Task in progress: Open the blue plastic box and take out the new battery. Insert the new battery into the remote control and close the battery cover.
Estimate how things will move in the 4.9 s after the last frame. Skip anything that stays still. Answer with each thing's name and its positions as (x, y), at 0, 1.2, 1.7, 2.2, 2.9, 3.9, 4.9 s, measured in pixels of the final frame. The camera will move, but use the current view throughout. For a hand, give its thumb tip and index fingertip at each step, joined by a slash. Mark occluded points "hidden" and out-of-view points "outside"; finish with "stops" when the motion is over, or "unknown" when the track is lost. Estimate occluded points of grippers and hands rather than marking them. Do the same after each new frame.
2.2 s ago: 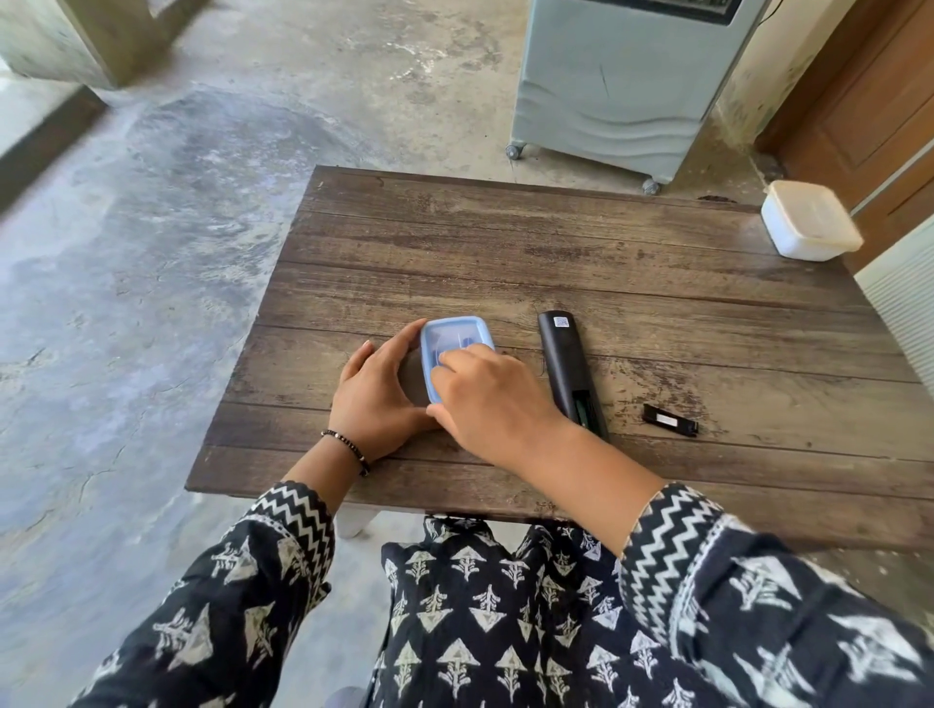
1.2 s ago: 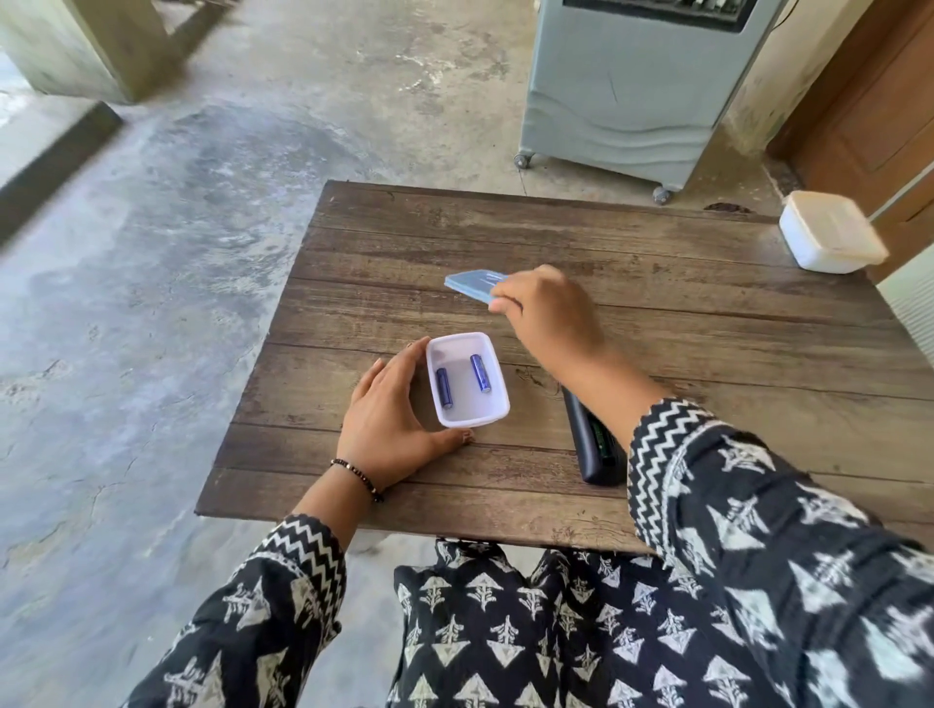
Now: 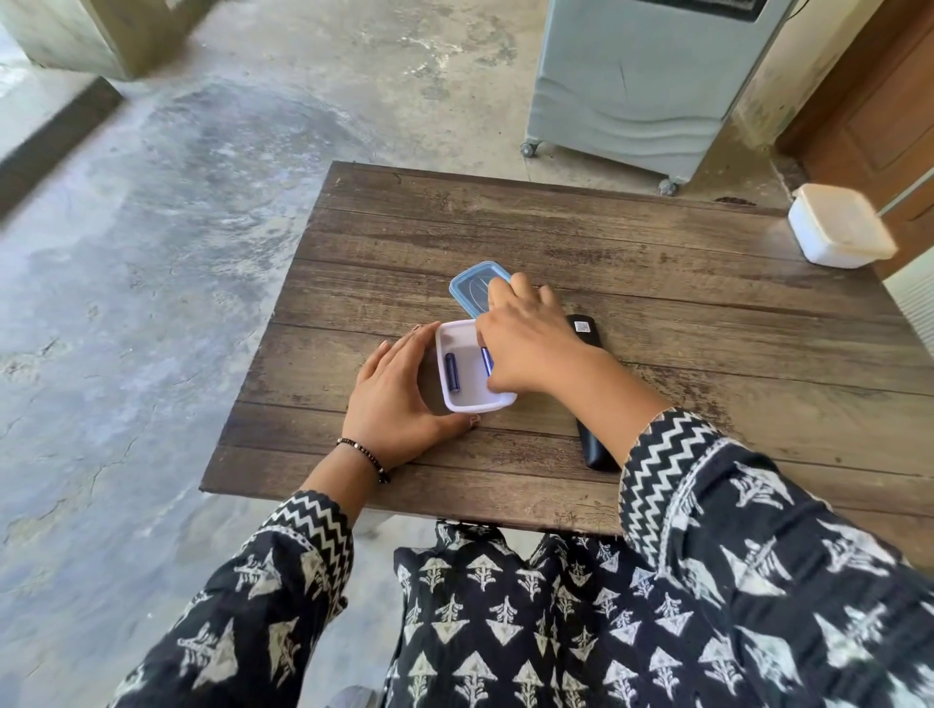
blue battery: (487, 362) (713, 433) (693, 439) (672, 426) (656, 426) (647, 427) (398, 410)
black remote control: (591, 394) (663, 390) (689, 414) (690, 401) (718, 402) (720, 426) (409, 402)
left hand: (479, 415)/(440, 320) (630, 416)/(566, 385) (625, 400)/(607, 415) (604, 396)/(625, 403) (621, 399)/(651, 407) (630, 418)/(656, 412) (382, 409)/(412, 392)
right hand: (492, 365)/(486, 338) (678, 458)/(703, 414) (664, 462)/(680, 415) (668, 437)/(666, 414) (655, 442)/(648, 433) (668, 461)/(634, 413) (446, 376)/(444, 346)

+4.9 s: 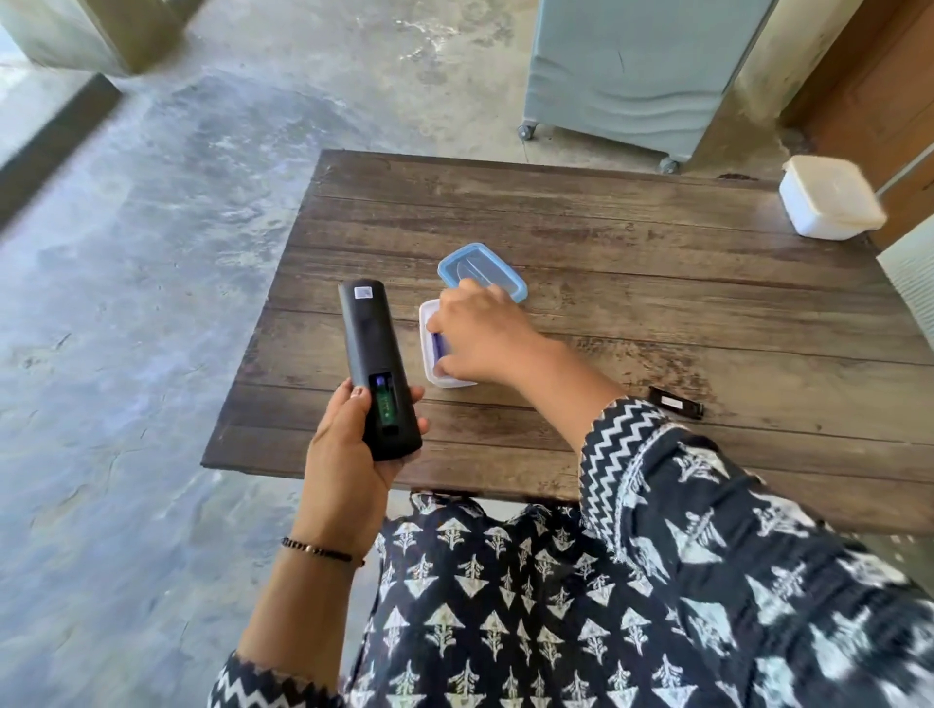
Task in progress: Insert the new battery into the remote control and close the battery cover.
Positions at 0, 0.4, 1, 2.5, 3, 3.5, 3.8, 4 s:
blue battery: (381, 384) (391, 382) (588, 393) (580, 396) hidden hidden hidden hidden
blue battery: (438, 346) (444, 338) (666, 413) (605, 428) (605, 419) (607, 411) (607, 415) (607, 419)
black remote control: (378, 369) (389, 369) (588, 380) (574, 378) (585, 387) (574, 378) stops
left hand: (367, 384)/(396, 368) (378, 383)/(405, 367) (579, 398)/(608, 389) (572, 400)/(602, 385) (583, 408)/(612, 407) (577, 397)/(605, 388) (578, 399)/(609, 394) (584, 403)/(610, 403)
right hand: (432, 354)/(431, 326) (442, 349)/(441, 316) (646, 444)/(655, 387) (599, 451)/(592, 438) (600, 437)/(604, 439) (601, 444)/(602, 440) (600, 440)/(599, 443) (593, 444)/(588, 412)

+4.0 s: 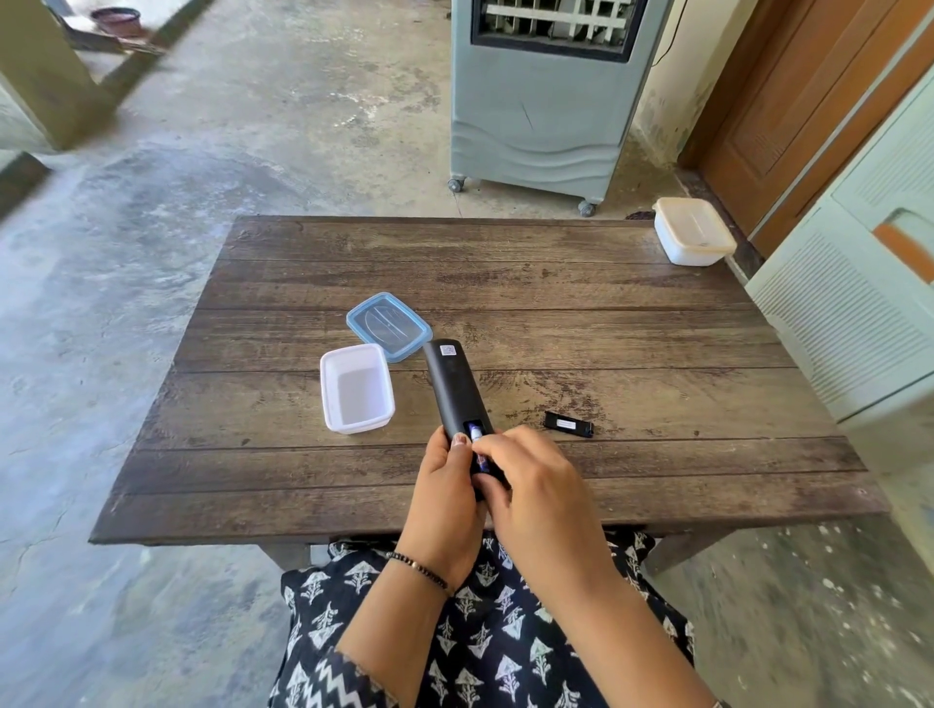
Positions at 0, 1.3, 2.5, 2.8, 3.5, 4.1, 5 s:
blue battery: (479, 445) (480, 439) (487, 445) (488, 432) (495, 426) hidden hidden
black remote control: (463, 412) (468, 412) (468, 417) (473, 413) (480, 402) (481, 405) (476, 418)
black battery cover: (568, 425) (568, 425) (526, 444) (499, 455) (506, 449) (501, 442) (501, 456)
left hand: (471, 433)/(491, 430) (473, 431)/(497, 420) (480, 439)/(493, 424) (484, 439)/(494, 424) (491, 438)/(501, 417) (490, 435)/(501, 416) (489, 443)/(501, 427)
right hand: (475, 471)/(468, 441) (486, 451)/(481, 458) (538, 444)/(532, 427) (506, 460)/(501, 439) (501, 466)/(501, 433) (502, 466)/(496, 429) (537, 496)/(507, 474)

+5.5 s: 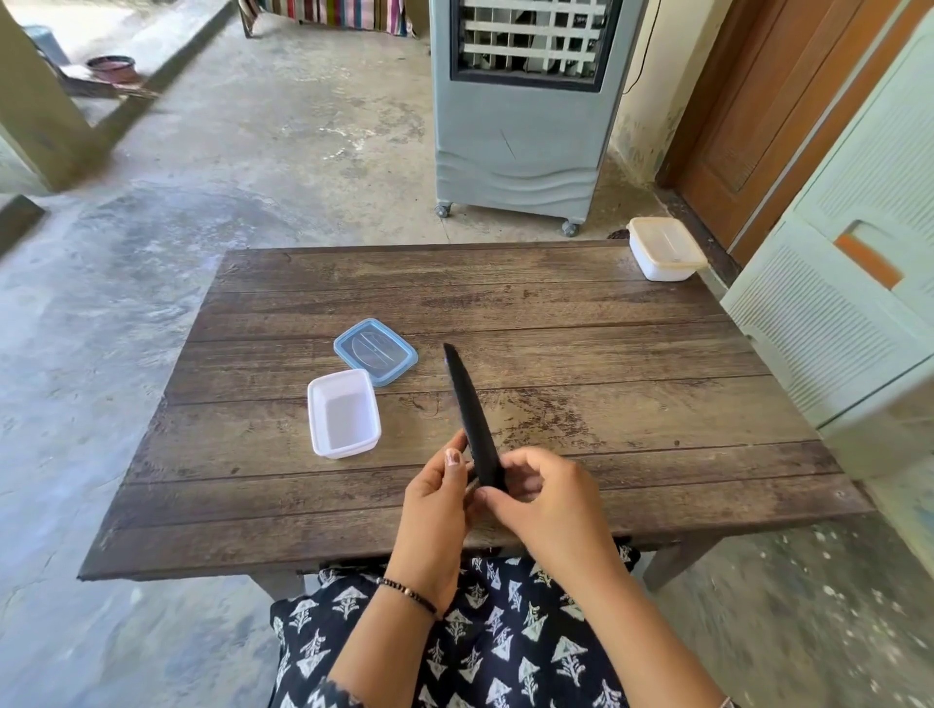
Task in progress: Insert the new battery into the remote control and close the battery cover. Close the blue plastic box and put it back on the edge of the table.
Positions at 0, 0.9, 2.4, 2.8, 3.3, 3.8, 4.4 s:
blue plastic lid: (375, 352) (375, 352) (345, 423) (350, 424) (351, 425) (343, 461) (386, 464)
small translucent plastic box: (343, 413) (343, 413) (354, 428) (355, 429) (355, 430) (346, 464) (390, 467)
black remote control: (476, 420) (494, 432) stops
left hand: (458, 450)/(480, 427) (358, 433)/(319, 391) (373, 467)/(318, 388) (344, 435)/(320, 389) (335, 435)/(319, 392) (314, 423)/(330, 438) (359, 452)/(379, 463)
right hand: (477, 490)/(484, 469) (438, 401)/(431, 374) (346, 448)/(362, 442) (368, 437)/(380, 389) (393, 429)/(377, 389) (385, 447)/(385, 411) (437, 416)/(428, 468)

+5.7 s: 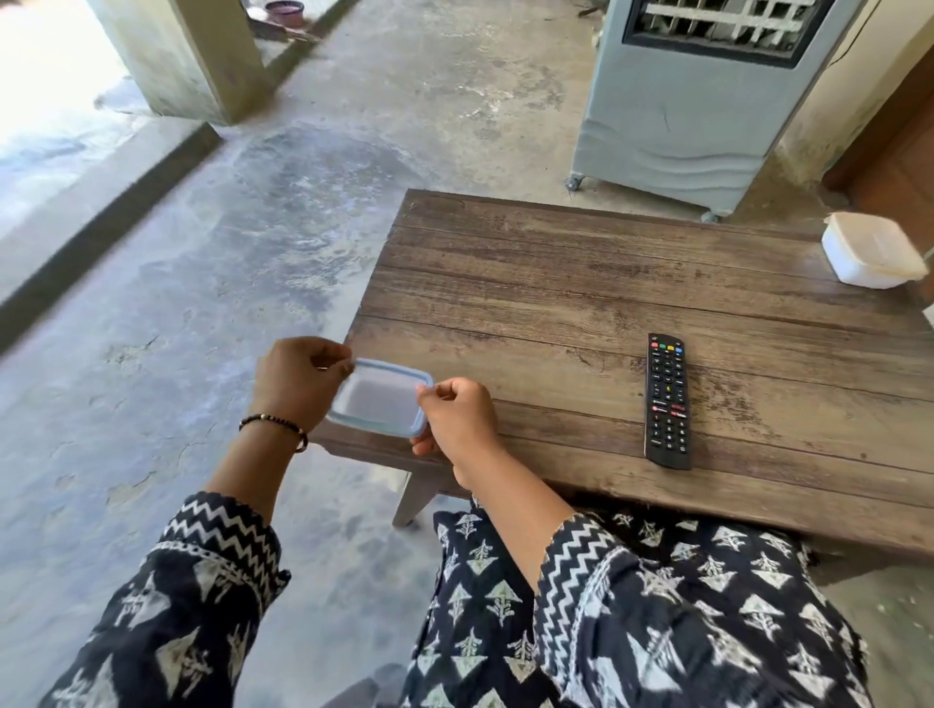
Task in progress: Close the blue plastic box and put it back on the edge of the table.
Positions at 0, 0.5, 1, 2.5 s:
black remote control: (667, 400) (667, 400) (667, 400) (639, 319)
left hand: (347, 360)/(347, 353) (328, 372)/(332, 363) (322, 369)/(316, 361) (628, 346)/(631, 335)
right hand: (419, 384)/(424, 400) (398, 390)/(407, 409) (395, 395)/(407, 414) (648, 347)/(653, 330)

